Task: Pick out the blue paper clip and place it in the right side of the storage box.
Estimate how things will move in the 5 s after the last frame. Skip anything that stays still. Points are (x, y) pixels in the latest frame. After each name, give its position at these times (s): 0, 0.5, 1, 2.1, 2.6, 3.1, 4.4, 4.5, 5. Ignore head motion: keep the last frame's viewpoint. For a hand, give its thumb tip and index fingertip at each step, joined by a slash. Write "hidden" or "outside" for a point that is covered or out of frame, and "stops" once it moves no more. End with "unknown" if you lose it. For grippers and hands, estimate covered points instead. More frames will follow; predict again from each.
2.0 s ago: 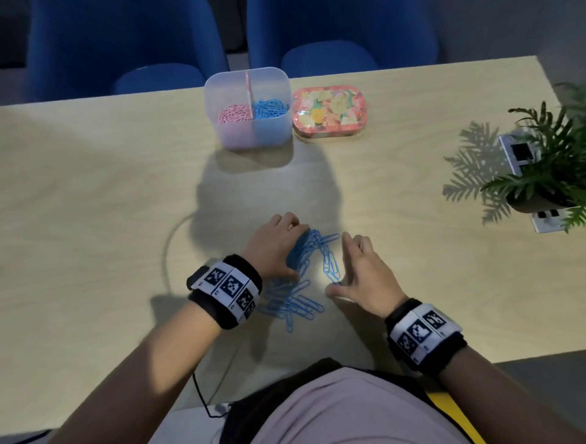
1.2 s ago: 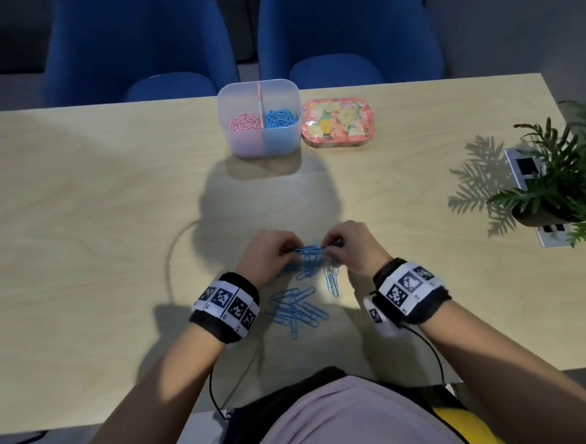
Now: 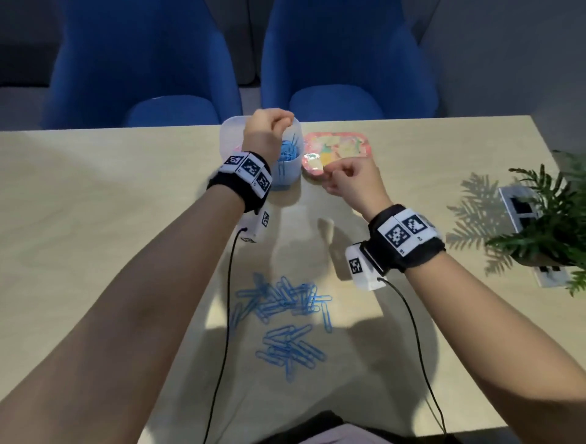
bunch of blue paper clips: hidden hidden hidden (290, 303) (290, 295) (297, 168) hidden hidden hidden
bunch of blue paper clips: hidden hidden hidden hidden (280, 297) (280, 280) hidden hidden hidden
bunch of blue paper clips: hidden hidden hidden hidden hidden (318, 328) (318, 328) (318, 328) (300, 311)
left hand: (287, 121)/(293, 122) (291, 147)/(287, 140) (280, 234)/(275, 238) (286, 321)/(279, 275) (275, 299)/(279, 287) (270, 285)/(274, 274) (295, 203)/(296, 200) (289, 233)/(291, 227) (265, 326)/(261, 288)
right hand: (336, 172)/(323, 175) (300, 209)/(285, 198) (299, 278)/(294, 270) (289, 337)/(285, 278) (299, 288)/(295, 284) (291, 168)/(296, 175) (345, 243)/(337, 250) (333, 239)/(329, 246) (309, 339)/(305, 296)

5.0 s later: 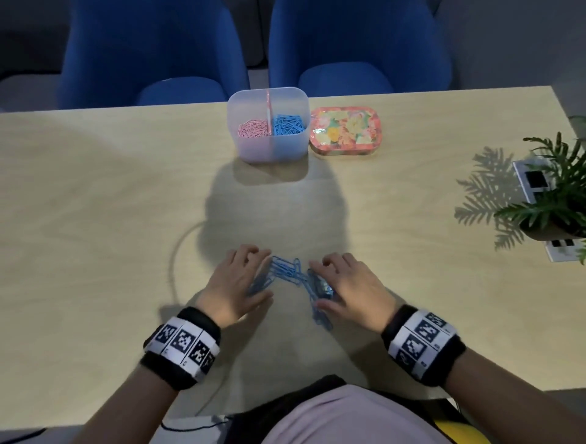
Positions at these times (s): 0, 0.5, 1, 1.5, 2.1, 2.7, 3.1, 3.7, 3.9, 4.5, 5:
bunch of blue paper clips: (307, 282) (306, 278) (302, 285) (303, 279) (292, 113) hidden hidden hidden hidden hidden hidden
bunch of blue paper clips: hidden hidden hidden hidden (345, 264) (345, 264) (345, 264) (318, 275) (311, 280) (318, 271) (319, 269)
bunch of blue paper clips: hidden hidden hidden hidden (300, 282) (300, 282) (300, 282) (301, 281) (298, 278) (294, 277) (291, 267)
left hand: (273, 294)/(269, 260) (302, 300)/(298, 250) (290, 301)/(298, 279) (281, 290)/(284, 287) (287, 260)/(284, 259) (290, 116)/(286, 111) (291, 110)/(291, 116) (298, 295)/(300, 268) (301, 289)/(301, 274) (289, 273)/(288, 269) (286, 264)/(286, 263)
right hand: (316, 307)/(312, 268) (318, 287)/(313, 264) (312, 291)/(306, 273) (315, 287)/(314, 279) (300, 114)/(300, 117) (356, 183)/(340, 176) (380, 252)/(368, 249) (312, 302)/(322, 266) (313, 289)/(309, 271) (334, 284)/(328, 268) (335, 270)/(324, 262)

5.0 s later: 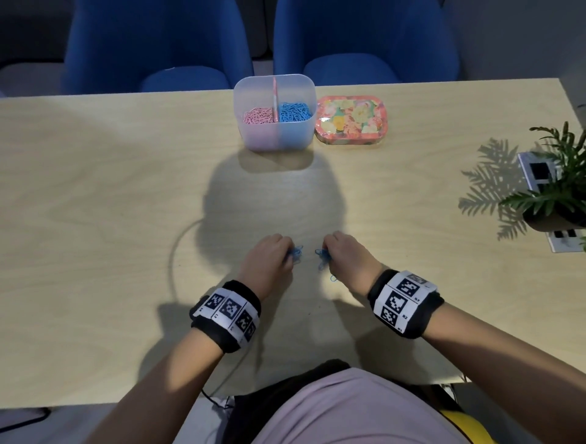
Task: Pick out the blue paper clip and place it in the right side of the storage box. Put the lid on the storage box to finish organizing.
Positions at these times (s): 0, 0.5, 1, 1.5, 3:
floral pink lid: (352, 118) (352, 118) (352, 118) (352, 118) (323, 112)
translucent divided storage box: (275, 113) (275, 113) (275, 113) (275, 113) (279, 147)
bunch of blue paper clips: (323, 256) (390, 234) (344, 111) hidden hidden
bunch of blue paper clips: (296, 254) (321, 243) hidden hidden hidden
left hand: (290, 251)/(290, 250) (347, 246)/(328, 253) (332, 263)/(326, 255) (291, 120)/(287, 120) (248, 144)/(248, 152)
right hand: (339, 257)/(328, 250) (386, 220)/(386, 229) (342, 72)/(333, 100) (317, 87)/(320, 78) (358, 111)/(365, 93)

